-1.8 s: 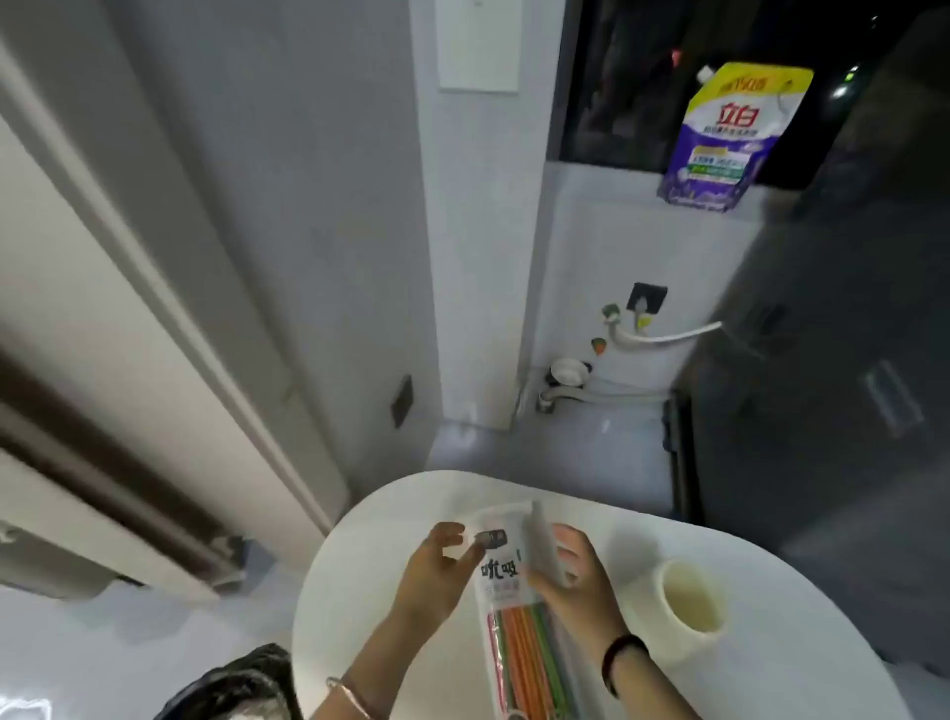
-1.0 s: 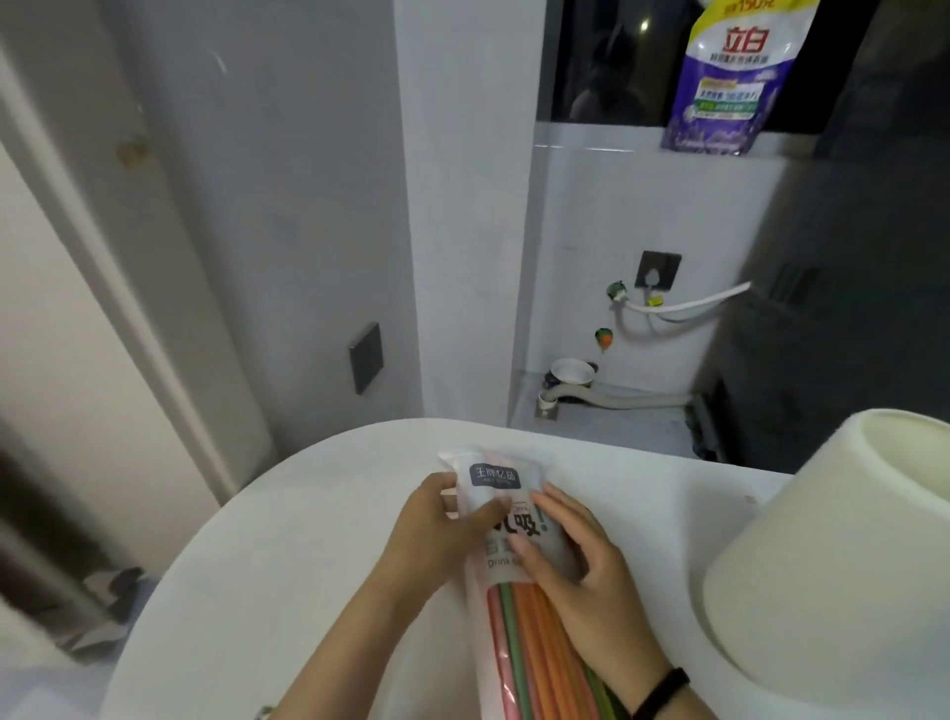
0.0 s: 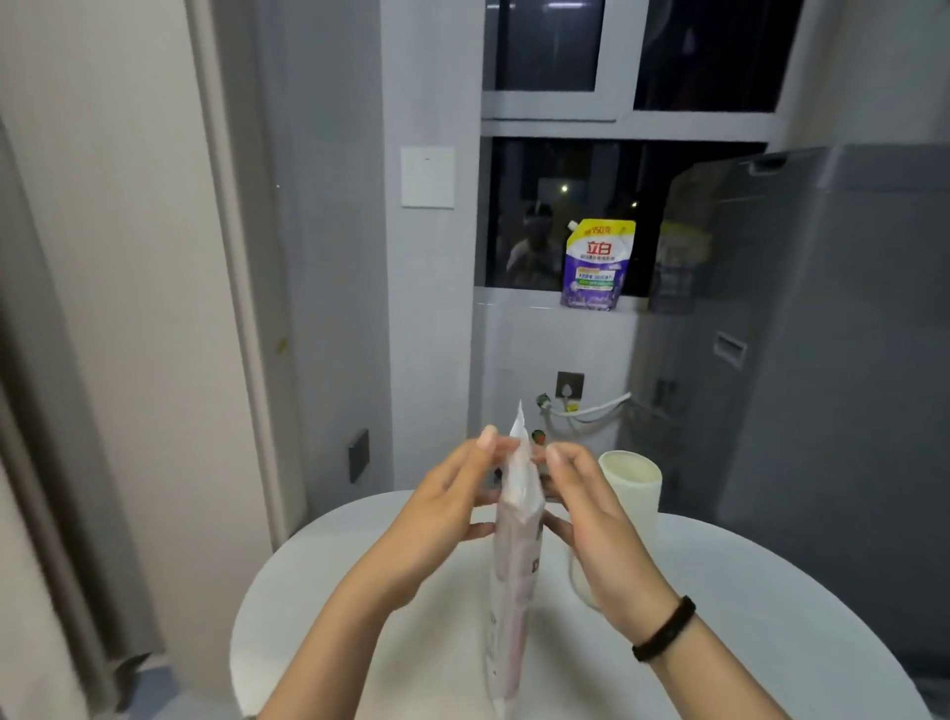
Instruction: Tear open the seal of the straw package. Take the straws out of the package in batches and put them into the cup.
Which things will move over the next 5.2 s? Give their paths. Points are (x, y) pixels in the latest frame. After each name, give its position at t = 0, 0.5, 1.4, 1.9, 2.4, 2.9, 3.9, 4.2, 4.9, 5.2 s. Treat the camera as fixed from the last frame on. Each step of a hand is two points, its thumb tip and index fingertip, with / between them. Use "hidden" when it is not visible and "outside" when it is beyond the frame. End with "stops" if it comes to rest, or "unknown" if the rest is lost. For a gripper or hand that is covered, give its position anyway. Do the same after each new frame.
plastic straw package: (515, 564) (521, 607) (507, 612) (510, 610) (515, 608) (508, 608) (497, 525) (435, 497) (430, 450) (403, 510)
left hand: (495, 430)/(536, 439) (540, 467)/(522, 513) (533, 476)/(506, 525) (518, 481)/(533, 529) (511, 472)/(512, 513) (512, 466)/(499, 501) (494, 474)/(548, 493) (521, 486)/(491, 467) (561, 513)/(516, 478) (515, 513)/(511, 506)
right hand: (553, 457)/(524, 462) (538, 500)/(522, 533) (519, 500)/(484, 510) (522, 505)/(500, 531) (516, 518)/(540, 433) (547, 512)/(547, 469) (569, 546)/(568, 555) (641, 488)/(608, 466) (550, 526)/(538, 511) (564, 523)/(558, 534)

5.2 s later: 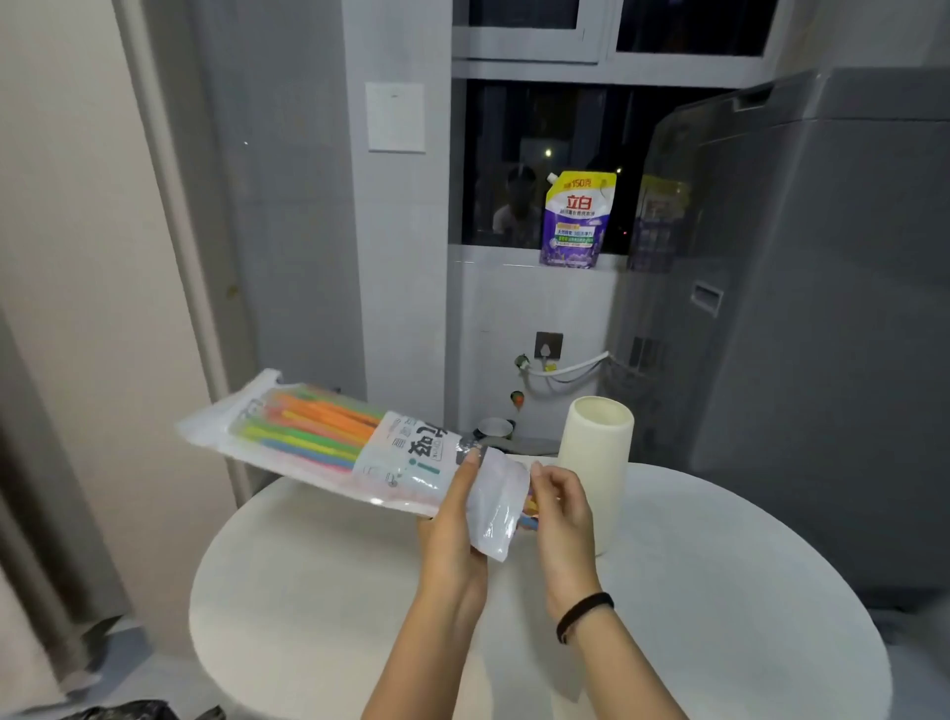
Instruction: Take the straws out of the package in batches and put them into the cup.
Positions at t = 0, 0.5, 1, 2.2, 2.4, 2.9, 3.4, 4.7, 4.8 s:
plastic straw package: (364, 454) (392, 512) (411, 502) (416, 468) (408, 467) (375, 461) (356, 464) (357, 464) (341, 447)
tall cream cup: (592, 472) (592, 472) (592, 472) (592, 472) (592, 472) (582, 482) (568, 500) (574, 519) (574, 519)
bunch of orange, pink and green straws: hidden (533, 466) (612, 461) (640, 370) (624, 396) (583, 420) stops
left hand: (481, 454)/(479, 450) (470, 470)/(483, 467) (496, 465)/(492, 466) (495, 430)/(490, 436) (489, 429)/(487, 433) (469, 427)/(465, 432) (453, 431)/(449, 437) (468, 484)/(452, 462) (464, 477)/(439, 456)
right hand: (532, 465)/(526, 476) (585, 433)/(586, 442) (593, 431)/(589, 439) (605, 390)/(604, 398) (588, 389)/(602, 382) (563, 441)/(580, 410) (548, 457)/(573, 408) (522, 467)/(494, 457) (514, 465)/(492, 450)

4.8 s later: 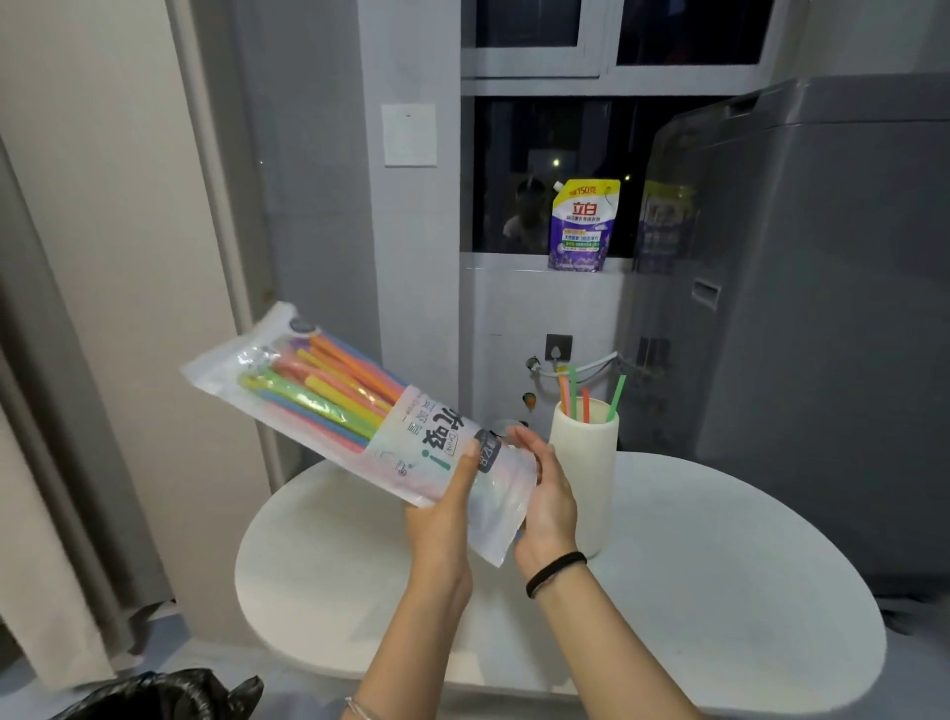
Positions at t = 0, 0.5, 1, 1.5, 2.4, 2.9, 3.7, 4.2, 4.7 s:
plastic straw package: (371, 425) (354, 439) (370, 492) (399, 491) (433, 473) (421, 465) (416, 462) (410, 461) (407, 406)
bunch of mostly pink and blue straws: hidden hidden (526, 446) (578, 455) (729, 348) (721, 295) (589, 394) hidden hidden
left hand: (480, 447)/(457, 434) (475, 446)/(449, 433) (445, 448)/(446, 453) (477, 454)/(475, 456) (497, 435)/(496, 443) (485, 427)/(481, 430) (479, 426)/(474, 428) (478, 429)/(475, 428) (521, 451)/(496, 434)
right hand: (525, 441)/(505, 429) (534, 444)/(522, 451) (578, 422)/(574, 432) (551, 424)/(545, 427) (696, 307)/(704, 359) (684, 265)/(688, 309) (582, 327)/(579, 345) (568, 381)/(575, 381) (578, 446)/(532, 435)

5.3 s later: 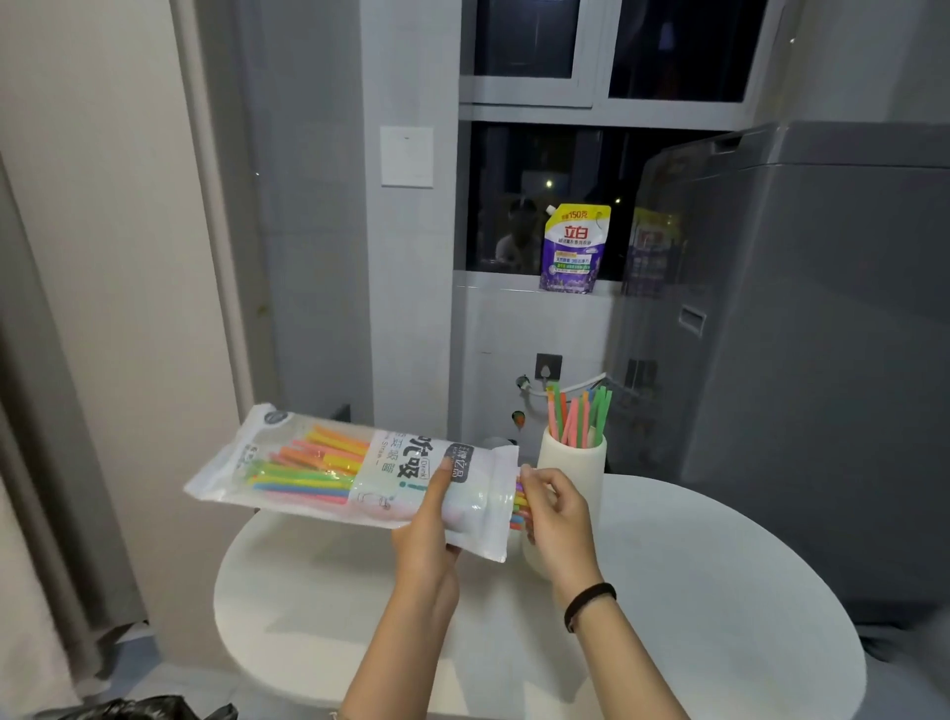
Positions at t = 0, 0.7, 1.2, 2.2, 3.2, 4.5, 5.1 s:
plastic straw package: (359, 474) (372, 502) (396, 503) (393, 489) stops
bunch of mostly orange and purple straws: (521, 499) (547, 478) (603, 477) (688, 344) (634, 347) (577, 419) (569, 411)
left hand: (454, 463)/(440, 459) (450, 467)/(443, 464) (470, 473)/(471, 468) (459, 460)/(451, 456) stops
right hand: (524, 467)/(517, 489) (600, 446)/(602, 464) (602, 440)/(578, 456) (687, 286)/(686, 333) (614, 312)/(610, 346) (586, 345)/(566, 342) (540, 405)/(552, 406)

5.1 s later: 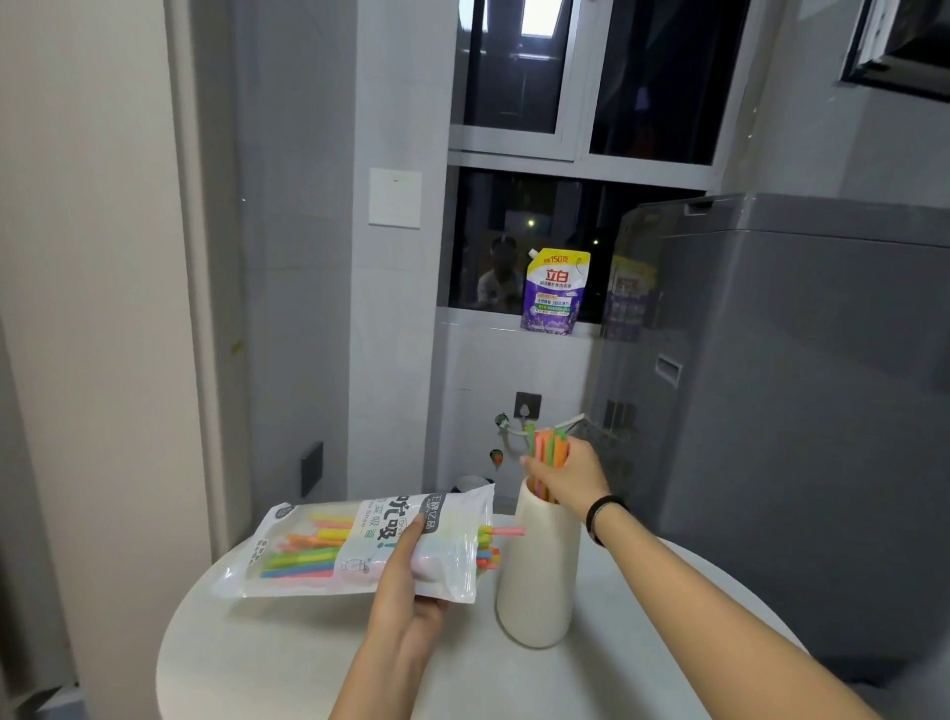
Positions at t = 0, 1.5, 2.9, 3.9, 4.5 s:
plastic straw package: (359, 546) (345, 497) (360, 556) (364, 538) (372, 512)
bunch of pink and yellow straws: hidden hidden (566, 532) (557, 473) hidden
left hand: (433, 517)/(424, 510) (453, 520)/(430, 510) (441, 523)/(429, 519) (445, 509)/(431, 506) (468, 501)/(452, 494)
right hand: (520, 455)/(532, 456) (515, 541)/(499, 550) (546, 501)/(521, 521) (553, 427)/(563, 425) (519, 518)/(515, 536)

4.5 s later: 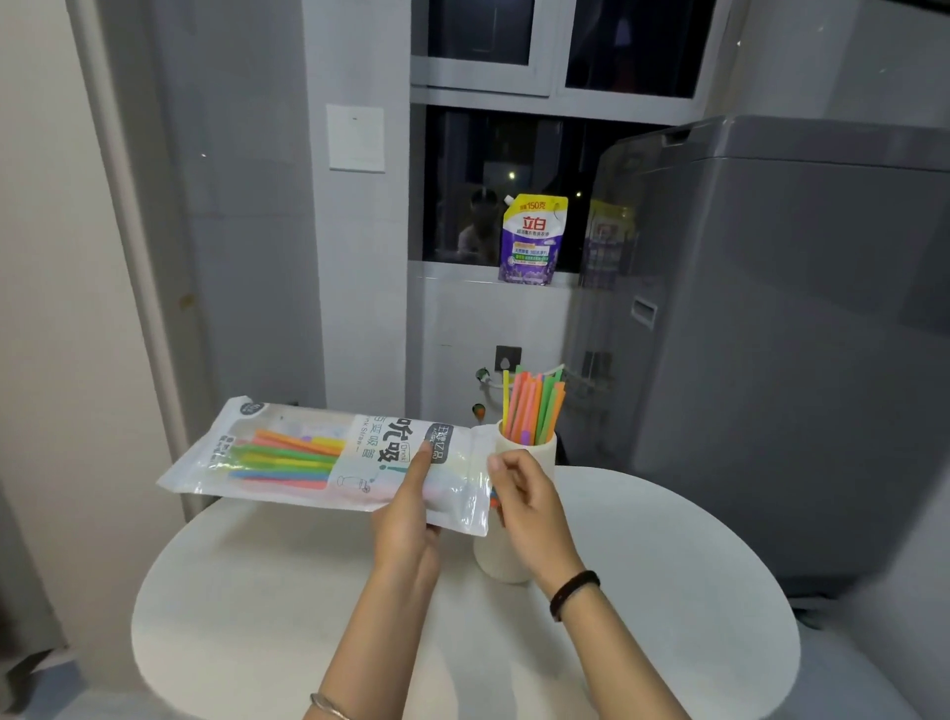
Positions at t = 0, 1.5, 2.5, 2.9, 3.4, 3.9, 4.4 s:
plastic straw package: (338, 462) (353, 500) (363, 507) (363, 500) (348, 492) stops
bunch of yellow, green and blue straws: hidden (510, 469) (577, 444) (620, 371) (657, 305) (566, 348) (598, 332)
left hand: (437, 446)/(422, 442) (427, 455)/(435, 460) (436, 458)/(439, 459) (435, 454)/(434, 455) (424, 449)/(416, 451) stops
right hand: (488, 459)/(484, 477) (545, 436)/(545, 436) (555, 405)/(540, 441) (614, 320)/(612, 373) (641, 261)/(634, 311) (535, 324)/(542, 368) (585, 292)/(576, 340)

